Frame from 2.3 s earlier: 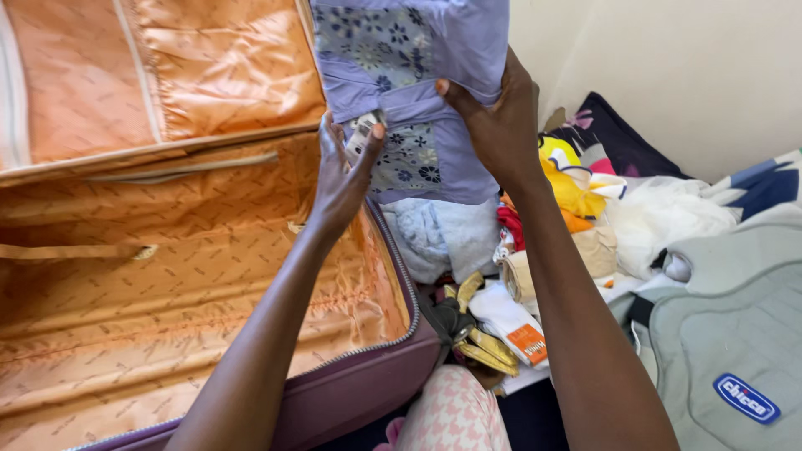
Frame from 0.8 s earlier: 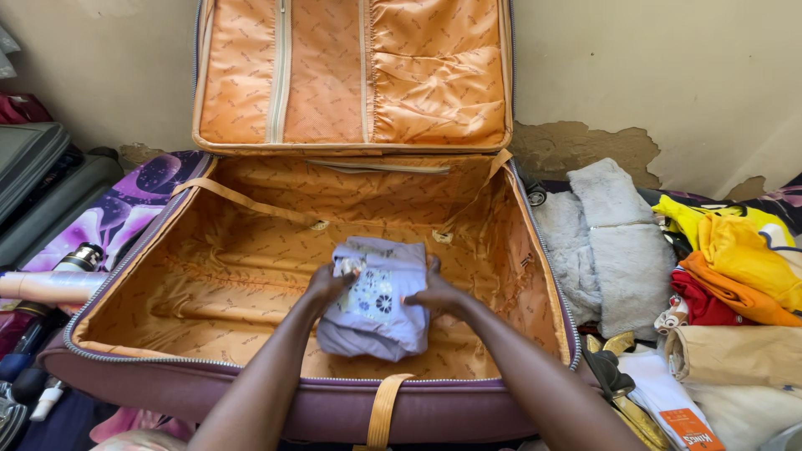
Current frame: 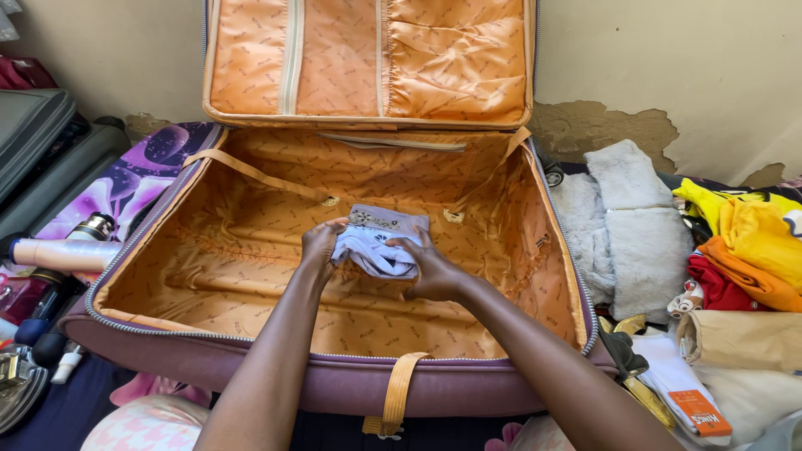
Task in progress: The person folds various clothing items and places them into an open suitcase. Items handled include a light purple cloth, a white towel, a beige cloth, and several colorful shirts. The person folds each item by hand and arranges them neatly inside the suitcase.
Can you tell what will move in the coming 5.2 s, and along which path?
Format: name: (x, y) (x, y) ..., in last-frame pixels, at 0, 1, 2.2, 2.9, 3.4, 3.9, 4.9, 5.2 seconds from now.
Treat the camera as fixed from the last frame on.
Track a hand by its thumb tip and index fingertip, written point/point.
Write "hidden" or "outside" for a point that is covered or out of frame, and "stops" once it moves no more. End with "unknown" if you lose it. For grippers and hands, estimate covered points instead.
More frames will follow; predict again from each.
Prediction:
light purple floral cloth: (380, 243) (395, 250) (393, 252) (406, 268) (407, 271) (403, 285) (392, 247) (390, 225)
left hand: (343, 225)/(348, 218) (366, 237)/(349, 255) (399, 281)/(404, 263) (383, 287)/(378, 267) (385, 253)/(365, 254) (376, 256)/(363, 265) (378, 228)/(370, 241) (368, 211)/(368, 208)
right hand: (403, 299)/(388, 246) (425, 245)/(442, 250) (414, 287)/(415, 254) (435, 275)/(431, 266) (424, 277)/(440, 255) (419, 271)/(454, 260) (418, 247)/(430, 258) (418, 217)/(417, 221)

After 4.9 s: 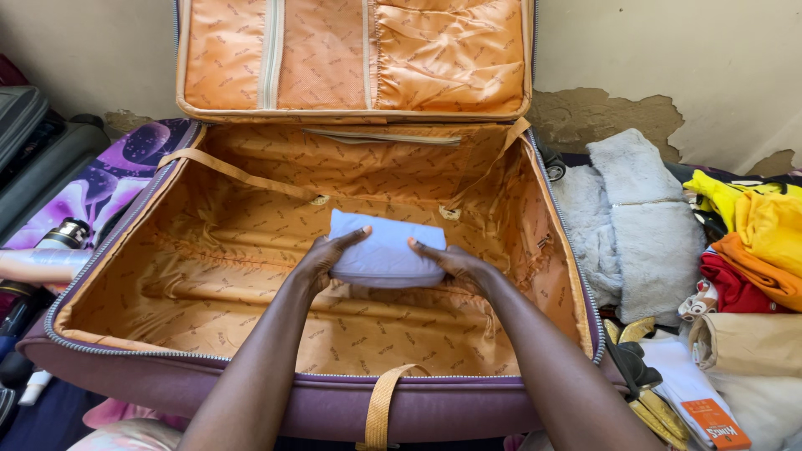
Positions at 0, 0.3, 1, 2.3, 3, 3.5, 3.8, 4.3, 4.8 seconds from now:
light purple floral cloth: (386, 251) (382, 229) (372, 205) (255, 199) (257, 189) (251, 193) (242, 190) (239, 208) (239, 208)
left hand: (370, 232)/(362, 245) (358, 216)/(358, 210) (326, 196)/(331, 204) (238, 206)/(228, 209) (259, 219)/(246, 183) (255, 225)/(251, 192) (255, 219)/(242, 194) (373, 219)/(365, 180) (480, 235)/(467, 202)
right hand: (413, 251)/(427, 260) (413, 221)/(411, 222) (404, 200)/(406, 203) (271, 197)/(285, 203) (284, 192)/(303, 186) (266, 238)/(265, 203) (263, 233)/(259, 205) (393, 223)/(396, 182) (487, 230)/(488, 192)

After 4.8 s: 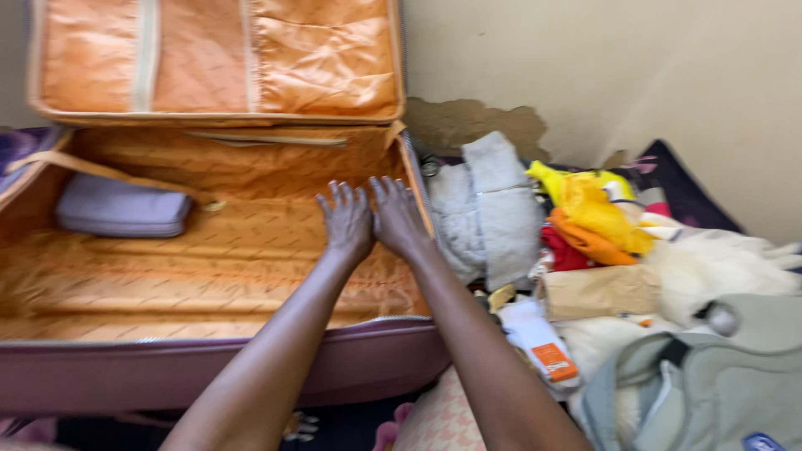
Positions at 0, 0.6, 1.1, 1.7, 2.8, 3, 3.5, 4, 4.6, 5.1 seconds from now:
fluffy grey-white towel-like garment: (489, 213) (489, 213) (489, 213) (483, 215) (472, 197) (463, 174) (377, 129) (314, 208) stops
left hand: (368, 217)/(354, 188) (345, 238)/(339, 198) (335, 233)/(328, 195) (338, 237)/(332, 207) (343, 231)/(338, 203) (355, 223)/(352, 200) (332, 156)/(353, 164) (250, 172)/(257, 169) (274, 191)/(269, 173) (252, 175)/(247, 163)
right hand: (370, 210)/(367, 178) (370, 209)/(372, 174) (422, 171)/(431, 163) (503, 208)/(537, 195) (479, 182)/(485, 182) (474, 165)/(476, 169) (392, 103)/(401, 86) (332, 184)/(337, 170) (327, 184)/(337, 176) (343, 181)/(362, 159)

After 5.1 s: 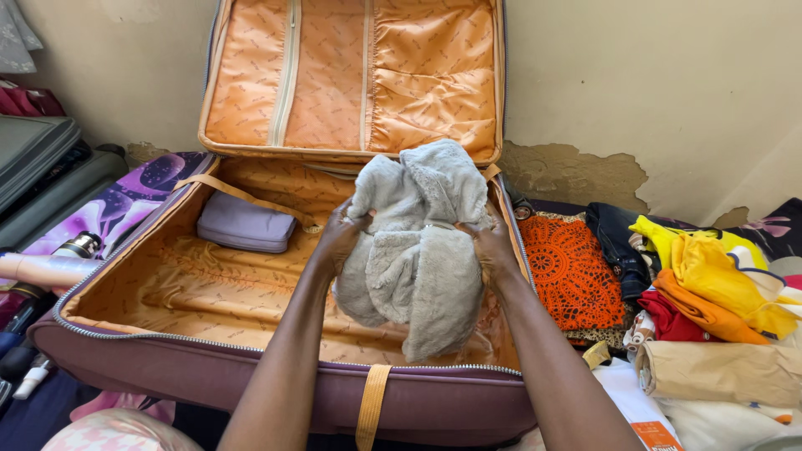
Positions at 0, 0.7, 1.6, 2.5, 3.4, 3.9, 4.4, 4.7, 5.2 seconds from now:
fluffy grey-white towel-like garment: (414, 248) (391, 291) (382, 290) (383, 271) (385, 284) (395, 294) (384, 280) (383, 273) (383, 293)
left hand: (376, 212)/(370, 198) (360, 296)/(338, 283) (352, 312)/(342, 297) (374, 310)/(385, 284) (362, 280)/(354, 259) (363, 277)/(358, 266) (365, 325)/(399, 282) (375, 317)/(394, 281) (380, 293)/(373, 285)
right hand: (457, 226)/(477, 206) (415, 314)/(439, 304) (408, 310)/(414, 295) (419, 343)/(415, 268) (402, 276)/(414, 275) (406, 295)/(407, 291) (409, 279)/(413, 260) (404, 318)/(409, 282) (413, 305)/(409, 267)

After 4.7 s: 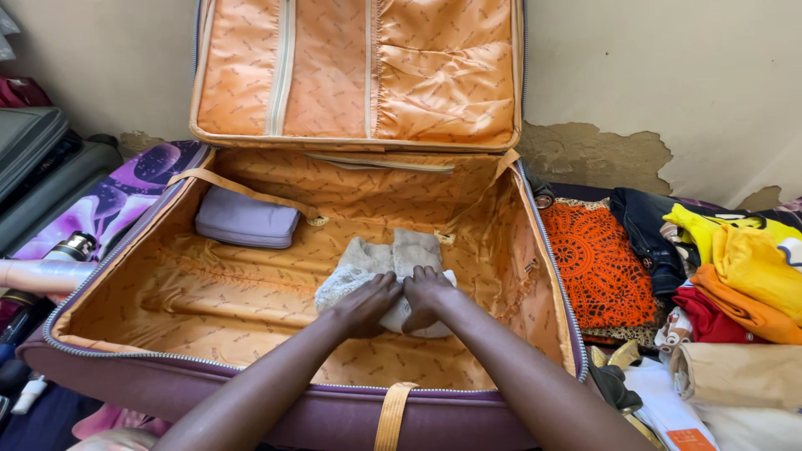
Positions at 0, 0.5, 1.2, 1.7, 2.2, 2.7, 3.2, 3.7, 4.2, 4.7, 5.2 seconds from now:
fluffy grey-white towel-like garment: (387, 281) (389, 303) (383, 293) (389, 289) (388, 289) (350, 264) (271, 267) (261, 264) (260, 264) (261, 257) (239, 276)
left hand: (380, 329)/(400, 289) (385, 305)/(377, 294) (340, 273)/(333, 286) (342, 269)/(326, 285) (338, 264)/(331, 281) (299, 222)/(298, 241) (207, 212)/(188, 215) (276, 250)/(233, 225) (282, 253)/(235, 233) (274, 258)/(236, 234) (277, 269)/(254, 227)
right hand: (412, 329)/(417, 289) (422, 316)/(416, 271) (415, 285)/(457, 263) (412, 262)/(440, 270) (414, 257)/(414, 270) (367, 232)/(365, 244) (290, 237)/(307, 239) (285, 231)/(325, 238) (284, 236)/(320, 239) (284, 267)/(275, 234) (290, 269)/(296, 234)

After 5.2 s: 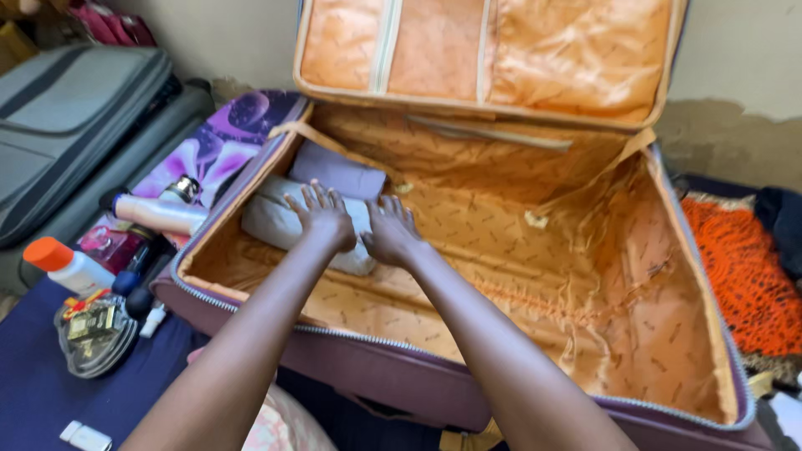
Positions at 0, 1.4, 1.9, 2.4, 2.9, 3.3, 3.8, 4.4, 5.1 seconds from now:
beige cloth: outside outside outside outside outside (785, 233) (532, 218) (491, 248) (500, 281)
left hand: (348, 235)/(327, 189) (746, 340)/(775, 283) outside (788, 376)/outside outside outside (578, 218)/(570, 227) (497, 221)/(499, 213) (513, 249)/(501, 243)
right hand: (363, 237)/(370, 200) outside outside outside outside outside (642, 184)/(580, 177) (523, 250)/(524, 246) (538, 259)/(561, 232)

